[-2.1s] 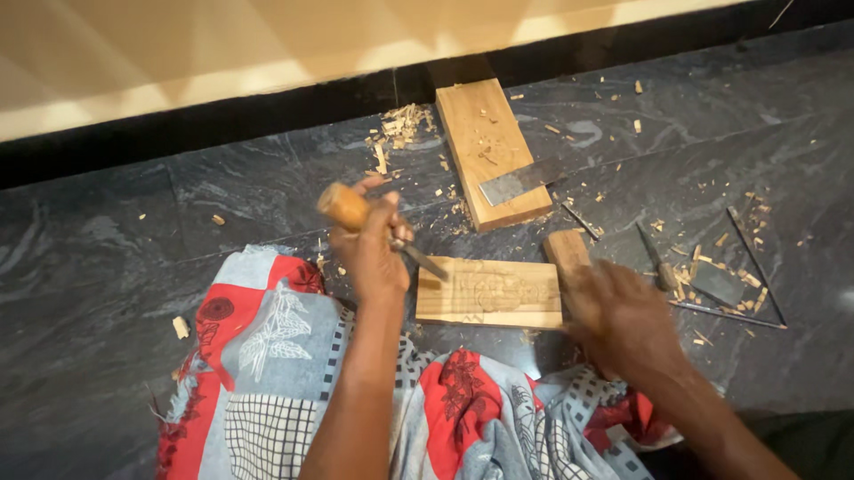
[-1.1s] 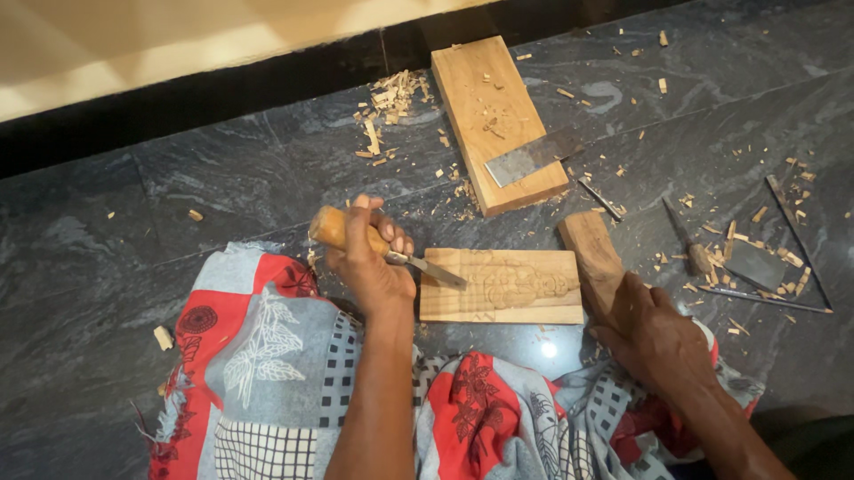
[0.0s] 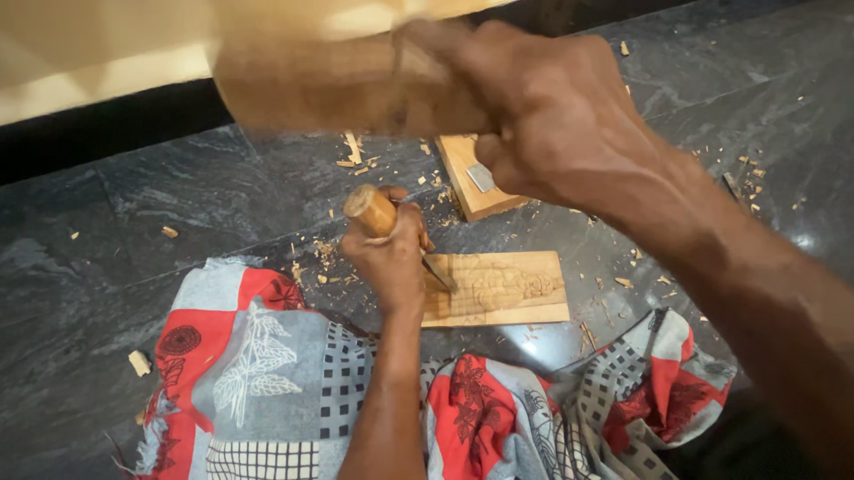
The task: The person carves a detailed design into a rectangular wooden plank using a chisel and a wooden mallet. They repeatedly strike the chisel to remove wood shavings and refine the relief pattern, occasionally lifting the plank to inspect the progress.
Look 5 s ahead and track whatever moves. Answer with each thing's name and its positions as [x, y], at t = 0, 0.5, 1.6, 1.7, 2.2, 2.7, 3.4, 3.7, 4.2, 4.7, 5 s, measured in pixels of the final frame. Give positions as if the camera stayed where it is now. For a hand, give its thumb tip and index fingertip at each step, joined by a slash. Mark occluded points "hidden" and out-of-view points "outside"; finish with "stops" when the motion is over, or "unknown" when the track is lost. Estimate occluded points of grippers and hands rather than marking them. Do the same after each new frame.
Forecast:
chisel with a wooden handle: [398, 239] [387, 246] [393, 250] [398, 254] [401, 251] [408, 258] [593, 265] [568, 285] [570, 275] [561, 269] [561, 267]
wooden block mallet: [367, 83] [382, 79] [348, 108] [349, 166] [334, 154] [428, 167] [626, 344] [626, 347] [628, 338] stops
left hand: [407, 209]/[403, 196] [392, 211]/[384, 201] [407, 219]/[397, 208] [413, 220]/[405, 208] [411, 216]/[404, 209] [423, 224]/[412, 215] [656, 271]/[666, 203] [672, 306]/[631, 269] [658, 284]/[627, 250] [647, 265]/[611, 242] [648, 269]/[612, 236]
right hand: [479, 125]/[401, 40] [520, 123]/[447, 13] [497, 162]/[420, 49] [483, 162]/[386, 89] [455, 161]/[377, 101] [540, 198]/[491, 127] [600, 365]/[606, 353] [610, 371]/[605, 348] stops

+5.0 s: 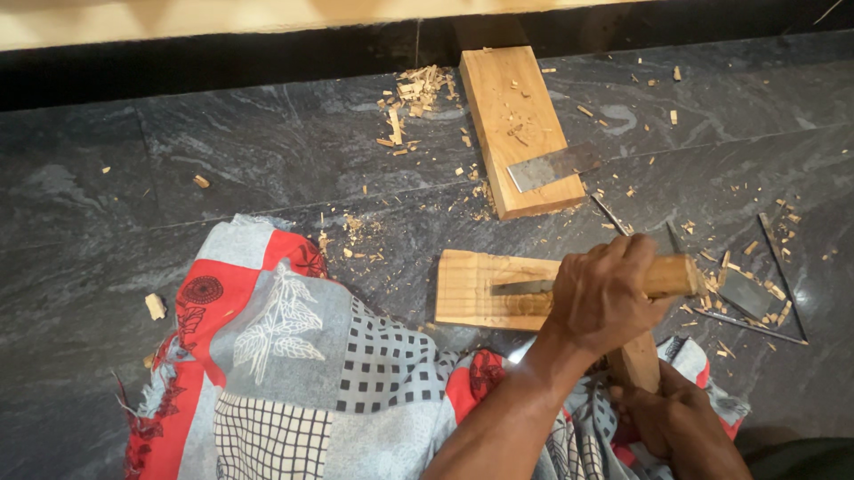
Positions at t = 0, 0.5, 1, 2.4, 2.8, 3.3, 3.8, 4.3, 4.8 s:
chisel with a wooden handle: [592, 281] [593, 278] [587, 277] [579, 278] [576, 281] [571, 276] [602, 313] [568, 285] [555, 269]
wooden block mallet: [636, 357] [713, 316] [701, 313] [758, 307] [720, 299] [717, 296] [659, 307] [704, 302] [698, 275]
carved wooden plank: [510, 291] [510, 291] [510, 291] [501, 286] [496, 287] stops
left hand: [681, 295]/[649, 257] [662, 282]/[643, 255] [654, 276]/[637, 255] [641, 292]/[622, 268] [640, 293]/[627, 273] [628, 285]/[618, 263] [683, 313]/[670, 302] [621, 290]/[615, 270] [613, 260]/[598, 244]
right hand: [618, 392]/[614, 371] [669, 373]/[688, 343] [661, 371]/[679, 339] [684, 371]/[749, 330] [694, 370]/[763, 312] [695, 363]/[762, 303] [642, 366]/[646, 346] [662, 365]/[695, 319] [693, 343]/[756, 267]

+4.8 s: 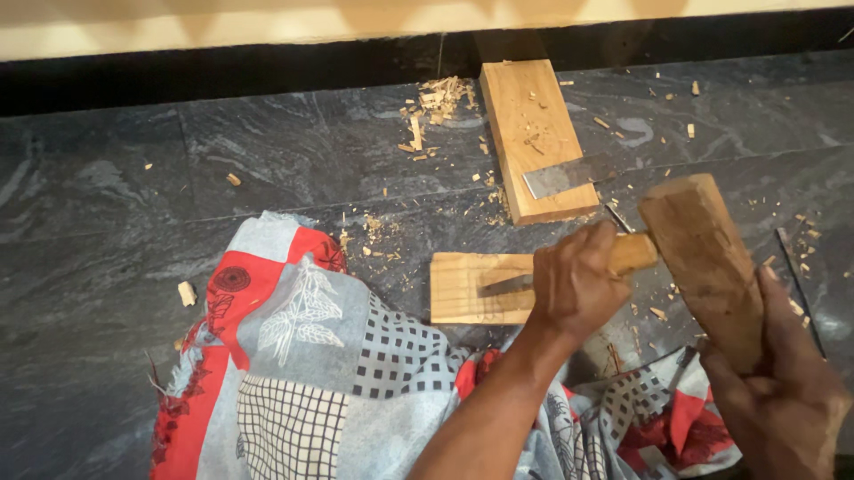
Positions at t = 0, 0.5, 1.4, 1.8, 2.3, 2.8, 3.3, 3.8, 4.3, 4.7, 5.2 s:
chisel with a wooden handle: [568, 269] [574, 281] [555, 276] [551, 271] [560, 272] [555, 274] [560, 282] [553, 277] [549, 280] [551, 283] [555, 284]
wooden block mallet: [710, 277] [780, 286] [727, 259] [782, 271] [745, 253] [807, 250] [800, 252] [811, 254] [795, 256] [689, 271] [809, 260]
carved wooden plank: [502, 288] [492, 282] [480, 287] stops
left hand: [625, 261]/[611, 246] [621, 275]/[620, 259] [604, 266]/[598, 240] [593, 257]/[590, 240] [610, 259]/[600, 239] [606, 265]/[596, 244] [611, 272]/[606, 248] [602, 261]/[591, 249] [602, 273]/[589, 252] [603, 271]/[596, 250] [606, 282]/[597, 256]
right hand: [703, 345]/[768, 270] [719, 345]/[800, 295] [692, 322]/[754, 260] [727, 347]/[825, 337] [695, 321]/[776, 260] [754, 324]/[753, 362] [736, 346]/[751, 325] [757, 333]/[771, 331] [740, 345]/[791, 322] [703, 359]/[754, 295] [761, 339]/[762, 334]

